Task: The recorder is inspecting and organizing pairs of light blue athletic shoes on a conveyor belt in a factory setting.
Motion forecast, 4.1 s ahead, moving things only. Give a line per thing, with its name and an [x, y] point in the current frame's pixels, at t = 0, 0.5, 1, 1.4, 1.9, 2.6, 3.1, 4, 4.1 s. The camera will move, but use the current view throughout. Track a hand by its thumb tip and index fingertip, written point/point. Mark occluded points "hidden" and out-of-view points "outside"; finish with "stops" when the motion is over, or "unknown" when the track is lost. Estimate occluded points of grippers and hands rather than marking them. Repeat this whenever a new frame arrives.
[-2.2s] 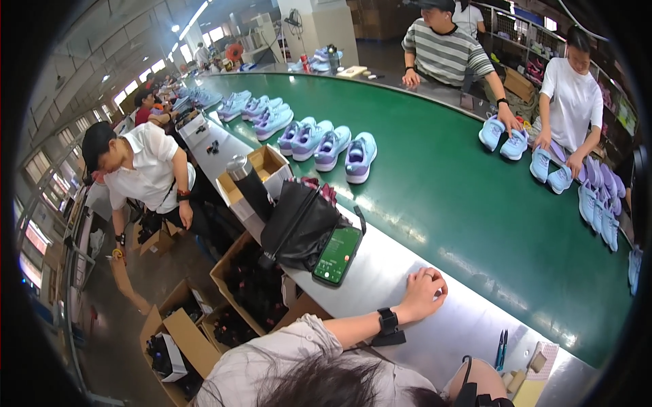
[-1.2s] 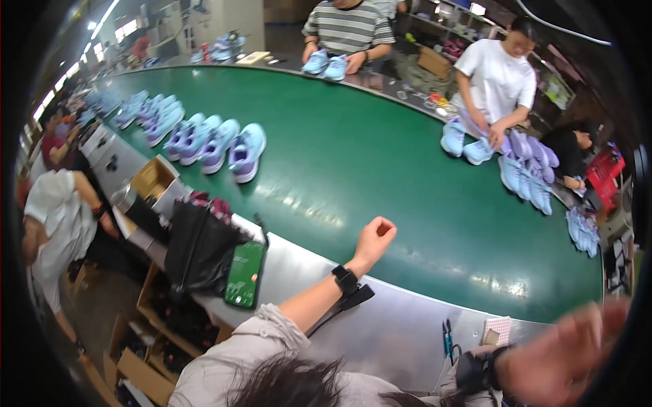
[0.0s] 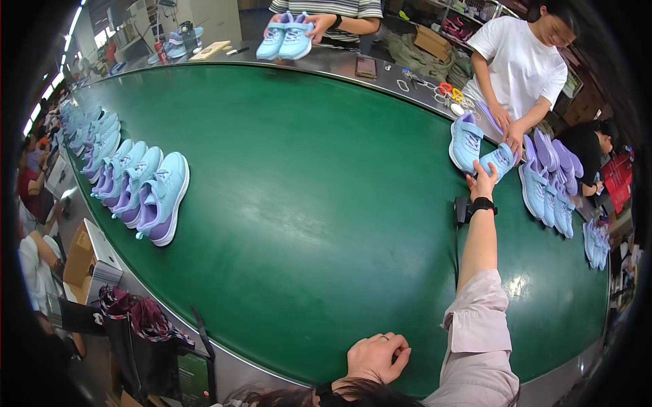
light blue athletic shoe: [466, 142] [463, 142] [428, 182] [412, 296] [397, 308] [330, 385] outside outside outside
light blue athletic shoe: [496, 163] [490, 155] [463, 179] [420, 347] [408, 349] outside outside outside outside
left hand: [408, 350]/[401, 350] [403, 347]/[398, 350] [395, 332]/[389, 328] [362, 310]/[346, 293] [341, 358]/[340, 343] [318, 401]/[305, 366] outside outside outside
right hand: [475, 160]/[490, 163] [470, 159]/[486, 161] [458, 218]/[467, 205] [474, 321]/[479, 301] [404, 334]/[396, 328] outside/[413, 401] outside outside outside

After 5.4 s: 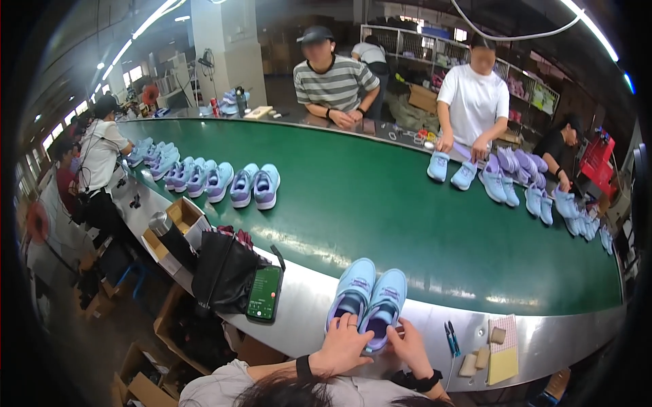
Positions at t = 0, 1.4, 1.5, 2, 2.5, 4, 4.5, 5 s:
light blue athletic shoe: [352, 293] [272, 185] stops
light blue athletic shoe: [384, 305] [301, 191] stops
left hand: [370, 357]/[371, 335] [377, 276]/[375, 281] [377, 278]/[376, 282] [379, 286]/[380, 291] [379, 286]/[379, 294] [379, 291]/[377, 301] [379, 288]/[380, 287] [377, 286]/[374, 289]
right hand: [388, 329]/[397, 321] [393, 284]/[392, 286] [387, 283]/[386, 287] [383, 292]/[382, 296] [395, 287]/[379, 295] [388, 290]/[378, 295] stops

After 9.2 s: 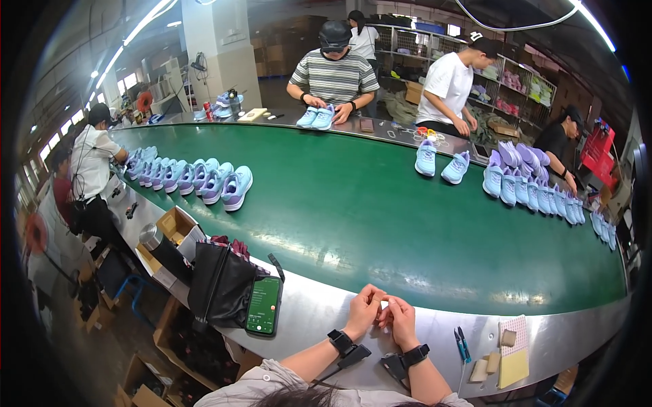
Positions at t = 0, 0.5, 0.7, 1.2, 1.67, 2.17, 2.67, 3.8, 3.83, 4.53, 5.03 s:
left hand: [381, 292]/[383, 297] [382, 292]/[381, 300] [383, 293]/[382, 300] [382, 295]/[380, 305] [381, 295]/[379, 311] [379, 300]/[375, 313] [379, 293]/[377, 294] [382, 296]/[375, 297] stops

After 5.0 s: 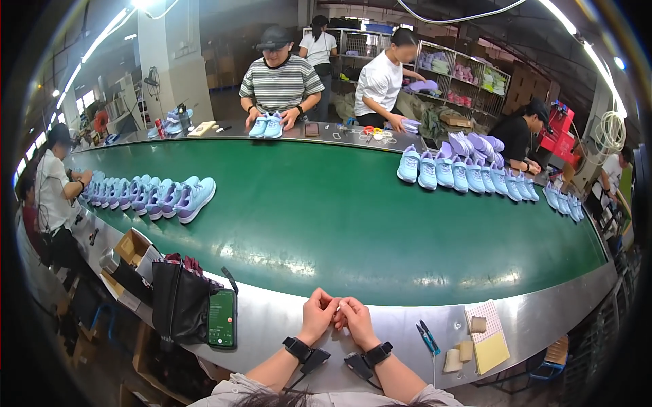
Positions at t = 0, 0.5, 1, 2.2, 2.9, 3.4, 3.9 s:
left hand: [337, 297]/[331, 302] [335, 297]/[332, 301] [337, 297]/[332, 301] [341, 295]/[339, 297] [343, 297]/[341, 299] [342, 297]/[338, 300] [261, 200]/[263, 197]

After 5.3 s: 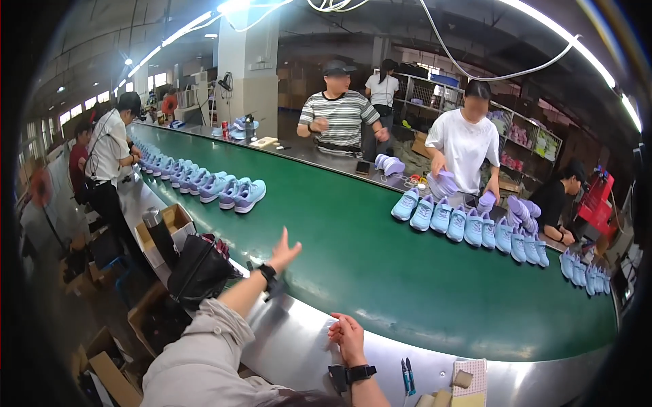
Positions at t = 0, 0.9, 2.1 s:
left hand: [301, 245]/[283, 226] [358, 304]/[361, 312] [369, 316]/[370, 324]
right hand: [342, 317]/[333, 315] [355, 328]/[356, 314] [365, 331]/[361, 320]

